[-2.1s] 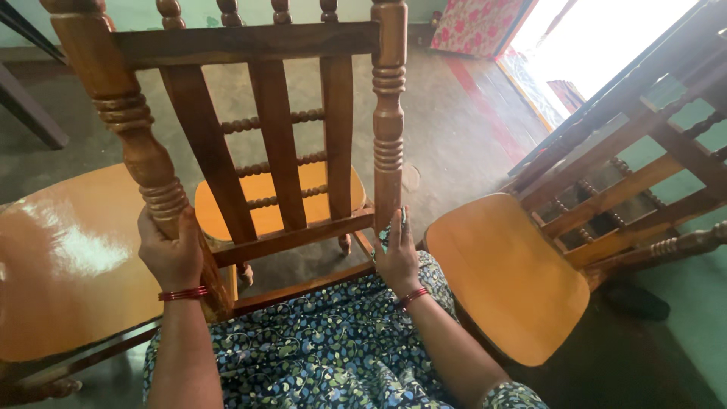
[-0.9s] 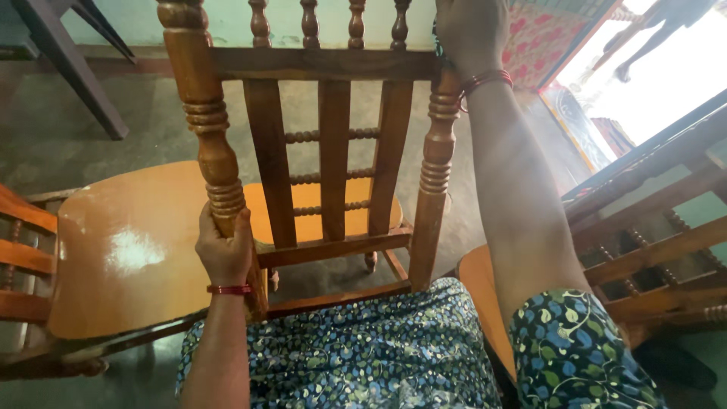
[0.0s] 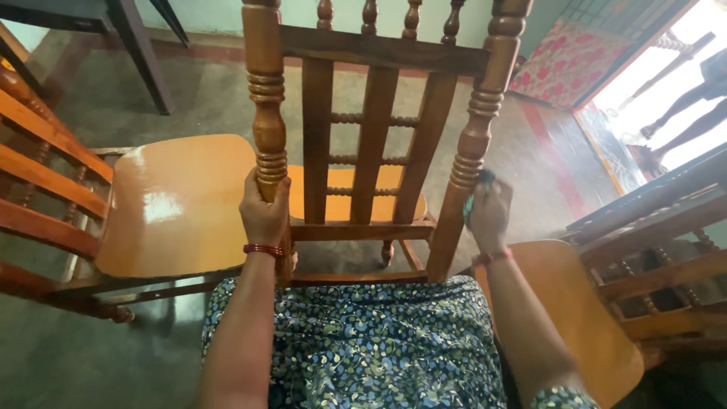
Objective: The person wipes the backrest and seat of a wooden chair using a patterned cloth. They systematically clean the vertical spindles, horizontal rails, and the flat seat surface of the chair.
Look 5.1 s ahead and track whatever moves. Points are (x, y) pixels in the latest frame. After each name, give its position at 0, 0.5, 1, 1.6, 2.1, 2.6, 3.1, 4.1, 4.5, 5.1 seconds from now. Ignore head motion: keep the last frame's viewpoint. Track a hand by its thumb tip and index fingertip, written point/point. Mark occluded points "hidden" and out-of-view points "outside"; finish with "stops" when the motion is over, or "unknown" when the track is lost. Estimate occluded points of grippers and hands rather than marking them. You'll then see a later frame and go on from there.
green patterned cloth: (479, 191) (397, 38) (367, 4) (441, 38) (432, 115) (399, 202) (371, 103) (336, 257) (305, 273) (375, 273)
right hand: (480, 186)/(485, 177) (395, 52)/(404, 21) outside (467, 30)/(463, 9) (432, 129)/(437, 103) (399, 213)/(399, 191) (351, 134)/(363, 101) (338, 263)/(340, 240) (304, 290)/(313, 272) (378, 285)/(379, 268)

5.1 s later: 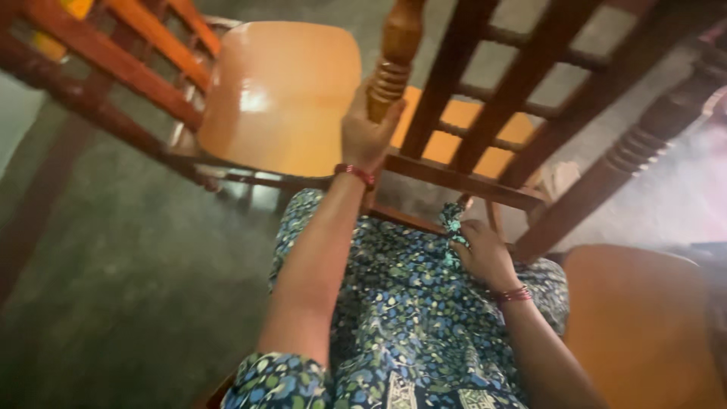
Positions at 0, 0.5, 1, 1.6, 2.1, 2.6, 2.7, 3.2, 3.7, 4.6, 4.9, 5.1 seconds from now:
green patterned cloth: (452, 229) (421, 10) (381, 84) (466, 84) (424, 90) (511, 54) (566, 30) (472, 150) (602, 72) (594, 79) (516, 169) (571, 157)
left hand: (403, 99)/(381, 74) (376, 96)/(374, 76) (355, 108)/(381, 94) (393, 103)/(370, 78) (392, 102)/(372, 77) (392, 106)/(368, 81) (395, 114)/(363, 83) (444, 187)/(427, 153) (446, 184)/(440, 145) (445, 186)/(439, 149) (444, 189)/(437, 154) (445, 186)/(440, 148)
right hand: (452, 243)/(458, 225) (419, 10)/outside (371, 119)/(370, 96) (470, 112)/(478, 96) (402, 113)/(405, 99) (494, 96)/(503, 58) (528, 78)/(539, 33) (469, 174)/(465, 149) (575, 104)/(585, 72) (562, 119)/(583, 73) (500, 192)/(503, 174) (572, 184)/(581, 160)

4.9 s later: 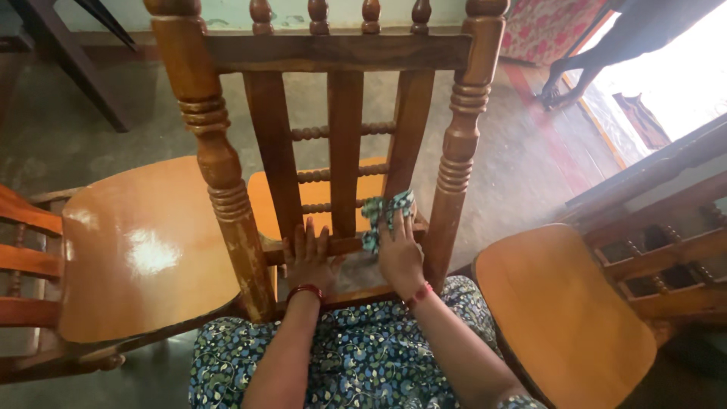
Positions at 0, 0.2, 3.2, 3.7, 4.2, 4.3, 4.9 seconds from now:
green patterned cloth: (389, 216) (412, 198) hidden (344, 26) (420, 49) (379, 39) (330, 14)
right hand: (385, 240)/(381, 225) (424, 219)/(420, 198) unknown

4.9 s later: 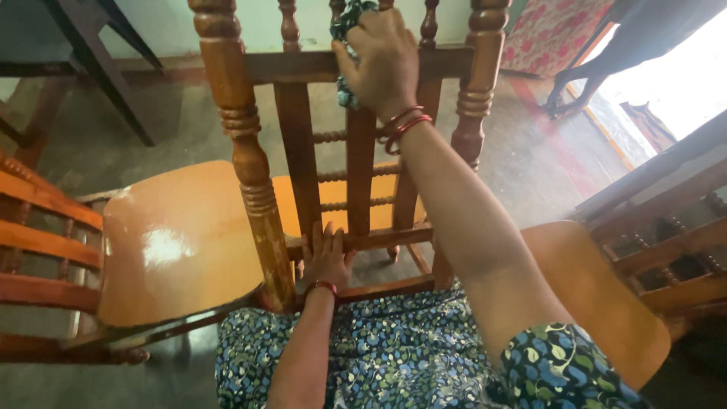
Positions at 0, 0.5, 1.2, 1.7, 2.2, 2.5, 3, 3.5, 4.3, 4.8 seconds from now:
green patterned cloth: (352, 34) (358, 45) (215, 52) (261, 199) (317, 111) (323, 205) (369, 111) (365, 231) (403, 214) (381, 238)
right hand: (337, 49)/(351, 47) (347, 71)/(346, 41) (221, 80)/(201, 24) (275, 233)/(248, 214) (310, 146)/(299, 114) (325, 232)/(309, 210) (374, 139)/(362, 115) (365, 253)/(357, 237) (398, 241)/(393, 218) (383, 255)/(379, 237)

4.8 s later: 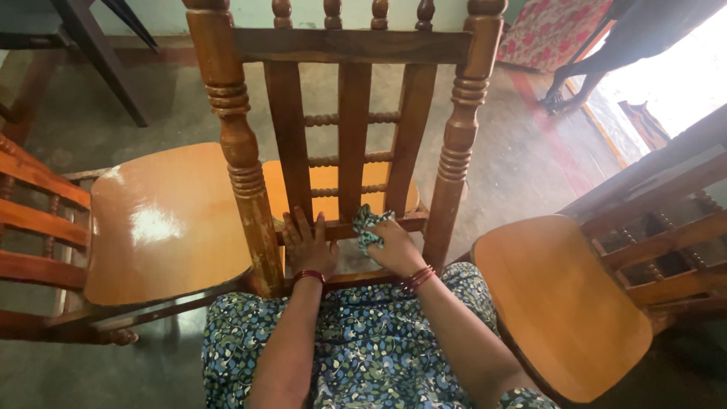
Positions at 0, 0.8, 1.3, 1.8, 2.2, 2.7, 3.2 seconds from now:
green patterned cloth: (370, 226) (463, 134) (438, 243) (457, 132) (458, 185) (448, 228) (483, 74)
right hand: (372, 243)/(369, 225) (437, 165)/(457, 127) (438, 255)/(452, 224) (434, 155)/(493, 116) (429, 196)/(484, 169) (425, 234)/(470, 210) (446, 95)/(502, 67)

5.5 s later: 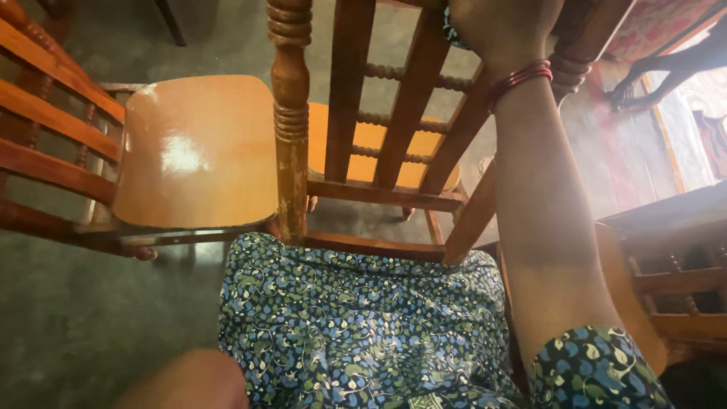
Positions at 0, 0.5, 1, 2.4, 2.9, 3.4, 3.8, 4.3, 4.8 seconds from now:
green patterned cloth: hidden (464, 12) outside (356, 43) (337, 170) (403, 109) (377, 194) (398, 183) (500, 64)
left hand: (334, 207)/(326, 182) (313, 62)/(293, 58) (262, 73)/(290, 56) (292, 69)/(287, 64) (313, 77)/(283, 64) (312, 74)/(285, 64) (313, 75)/(283, 62) stops

